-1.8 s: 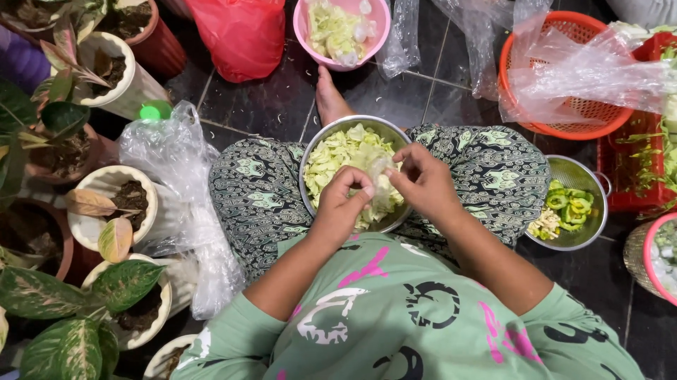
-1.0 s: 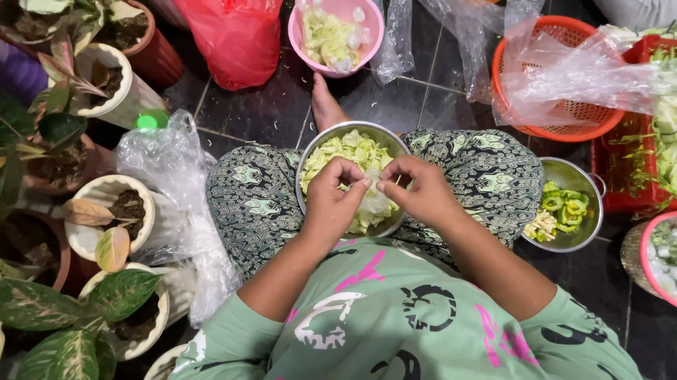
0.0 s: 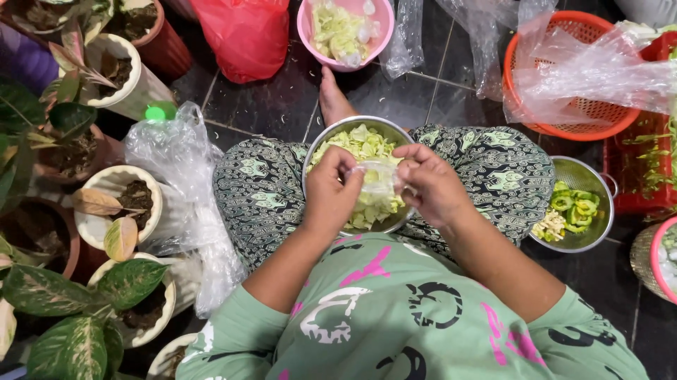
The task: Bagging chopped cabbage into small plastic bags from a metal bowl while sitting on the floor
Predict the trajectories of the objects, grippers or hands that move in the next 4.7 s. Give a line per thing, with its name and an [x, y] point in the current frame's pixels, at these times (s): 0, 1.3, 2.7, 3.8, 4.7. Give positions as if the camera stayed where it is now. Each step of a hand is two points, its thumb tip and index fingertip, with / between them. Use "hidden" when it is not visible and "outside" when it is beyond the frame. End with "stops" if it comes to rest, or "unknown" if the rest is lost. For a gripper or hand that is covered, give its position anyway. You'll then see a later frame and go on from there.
small clear plastic bag of cabbage: [379, 179] [380, 188] [333, 182] [357, 180] [362, 178]
left hand: [357, 169]/[355, 171] [374, 179]/[371, 166] [312, 165]/[311, 168] [342, 164]/[347, 164] [344, 168]/[345, 161]
right hand: [401, 172]/[396, 153] [390, 174]/[387, 161] [373, 201]/[371, 185] [361, 184]/[357, 167] [378, 170]/[373, 145]

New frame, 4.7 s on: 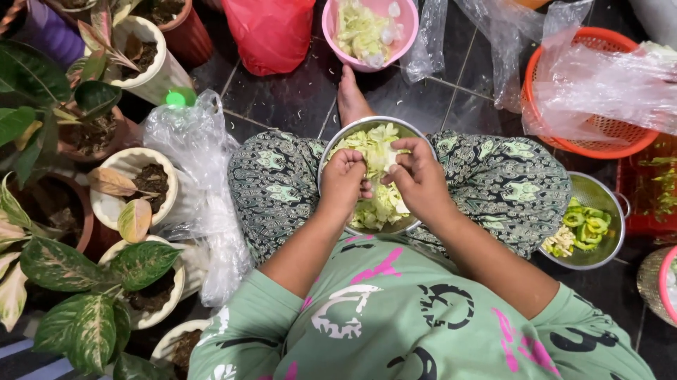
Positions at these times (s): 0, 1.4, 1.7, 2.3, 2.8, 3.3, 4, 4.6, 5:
small clear plastic bag of cabbage: [379, 177] [386, 185] [389, 190] [393, 182] [397, 185] [391, 189] [382, 191] stops
left hand: [361, 166]/[362, 159] [375, 175]/[376, 172] [385, 181]/[386, 178] [396, 191]/[397, 189] [378, 171]/[377, 170] [378, 171]/[377, 171] [366, 171]/[367, 171] [369, 175]/[369, 174] [364, 171]/[366, 170]
right hand: [397, 170]/[394, 145] [391, 177]/[386, 165] [388, 184]/[388, 176] [385, 185]/[400, 176] [426, 179]/[409, 158] [392, 189]/[388, 162] [392, 188]/[393, 163] [392, 188]/[379, 174] [395, 195]/[390, 172]

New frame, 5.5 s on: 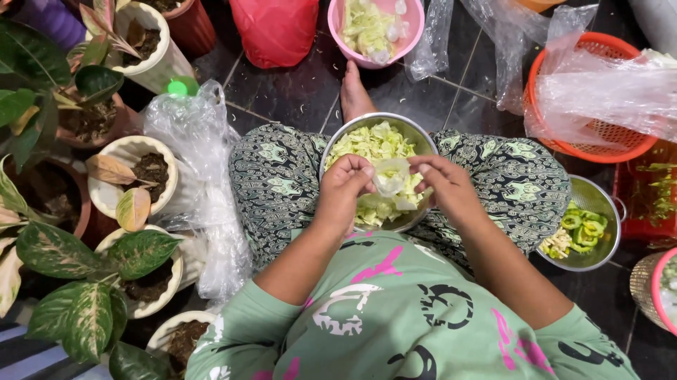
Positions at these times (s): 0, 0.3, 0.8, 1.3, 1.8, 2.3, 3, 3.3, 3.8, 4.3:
small clear plastic bag of cabbage: [389, 182] [390, 186] [398, 179] [409, 190] [401, 183] [392, 161] [406, 175] [408, 162] [383, 175] [388, 184]
left hand: [371, 170]/[369, 168] [377, 171]/[377, 166] [387, 181]/[391, 166] [406, 197]/[399, 190] [389, 186]/[378, 165] [397, 183]/[394, 192] [396, 170]/[395, 171] [390, 136]/[382, 137] [385, 159]/[391, 150] [397, 172]/[391, 178]
right hand: [425, 169]/[412, 163] [399, 181]/[403, 179] [419, 166]/[423, 165] [425, 166]/[432, 159] [435, 170]/[430, 148] [483, 134]/[481, 105] [459, 152]/[455, 156] [392, 187]/[389, 181] [386, 178]/[403, 167] [402, 164]/[401, 166]

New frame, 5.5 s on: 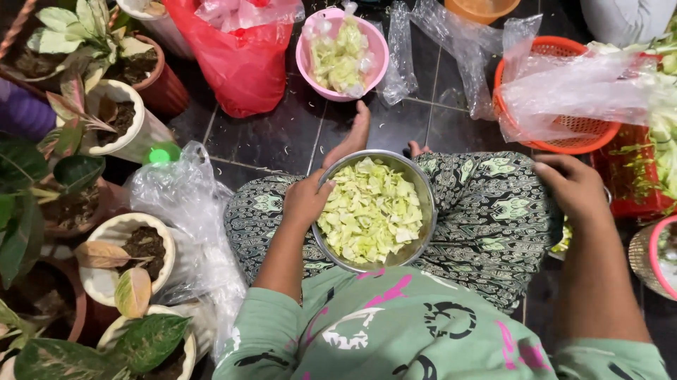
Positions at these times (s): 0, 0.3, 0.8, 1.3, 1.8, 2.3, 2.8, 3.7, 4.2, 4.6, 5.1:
metal bowl of chopped cabbage: [374, 210] [378, 208] [377, 208] [374, 203] [375, 199] [383, 208] [422, 215] [444, 208] [440, 212] [436, 208] [434, 214]
left hand: [333, 184]/[330, 175] [334, 181]/[331, 169] [334, 180]/[331, 165] [332, 177]/[331, 171] [323, 177]/[326, 164] [334, 181]/[330, 168] [378, 196]/[361, 188] [291, 168]/[271, 180] [245, 158]/[228, 160] [239, 163]/[232, 161] [221, 38]/[226, 56]
right hand: [533, 164]/[534, 154] [585, 173]/[590, 162] [447, 97]/[494, 71] [466, 32]/[458, 23] [476, 15]/[479, 11] [494, 16]/outside [464, 223]/[453, 200] [487, 231]/[486, 201] [485, 228]/[481, 198] [479, 225]/[480, 193] [478, 231]/[480, 201]

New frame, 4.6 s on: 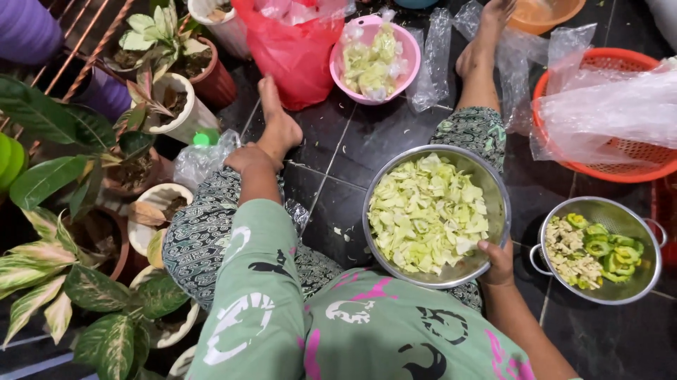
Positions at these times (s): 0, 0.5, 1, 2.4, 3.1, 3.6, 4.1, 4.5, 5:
metal bowl of chopped cabbage: [437, 216] [436, 223] [437, 220] [370, 190] stops
large bunch of clear plastic bags: [609, 108] [609, 108] [609, 108] [609, 108] [609, 108] [609, 108] [614, 133] [676, 44] [471, 38]
left hand: [256, 151]/[252, 149] [250, 43]/[260, 58] [285, 146]/[253, 127] [336, 184]/[324, 176] [314, 196]/[311, 176] [305, 192]/[292, 179] [315, 186]/[301, 174] [313, 188]/[302, 177] [306, 183]/[295, 174]
right hand: [476, 239]/[485, 207] [478, 246]/[488, 216] [478, 241]/[488, 209] [413, 184]/[417, 169] [464, 184]/[478, 153] [623, 122]/[675, 55] [560, 136]/[565, 115] [642, 53]/[659, 25] [468, 31]/[496, 24]

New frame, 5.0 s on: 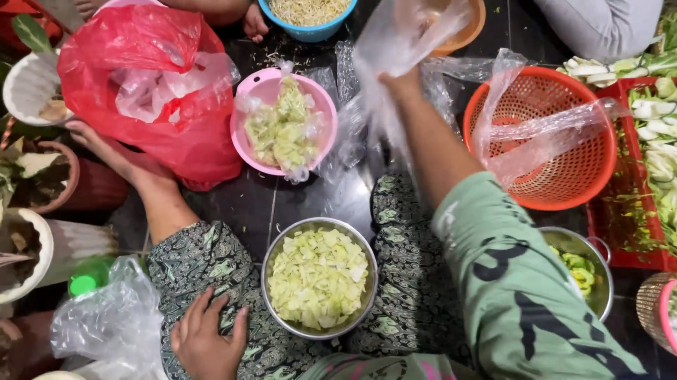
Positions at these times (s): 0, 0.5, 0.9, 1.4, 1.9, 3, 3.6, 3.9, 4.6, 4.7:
large bunch of clear plastic bags: [389, 74] [361, 127] stops
small bunch of clear plastic bags: [524, 137] [521, 133] [504, 86] [383, 65] [395, 76] hidden hidden hidden hidden hidden
long clear plastic bag: hidden hidden hidden hidden hidden [359, 346] [361, 339] [329, 312] [331, 337] [336, 349]
left hand: [245, 309]/[228, 298] [254, 306]/[235, 296] [258, 306]/[239, 296] [261, 307]/[243, 296] [257, 313]/[239, 303] [341, 340]/[347, 330] [346, 348]/[351, 346] [336, 347]/[335, 350] [314, 340]/[307, 333] outside/[309, 351]
right hand: [385, 69]/[411, 55] [554, 108]/[589, 128] [477, 100]/[498, 98] [371, 100]/[382, 86] [397, 69]/[400, 78] [367, 359]/[364, 319] [372, 291]/[365, 304] [370, 300]/[376, 269] [369, 332]/[379, 338] [370, 329]/[384, 338]

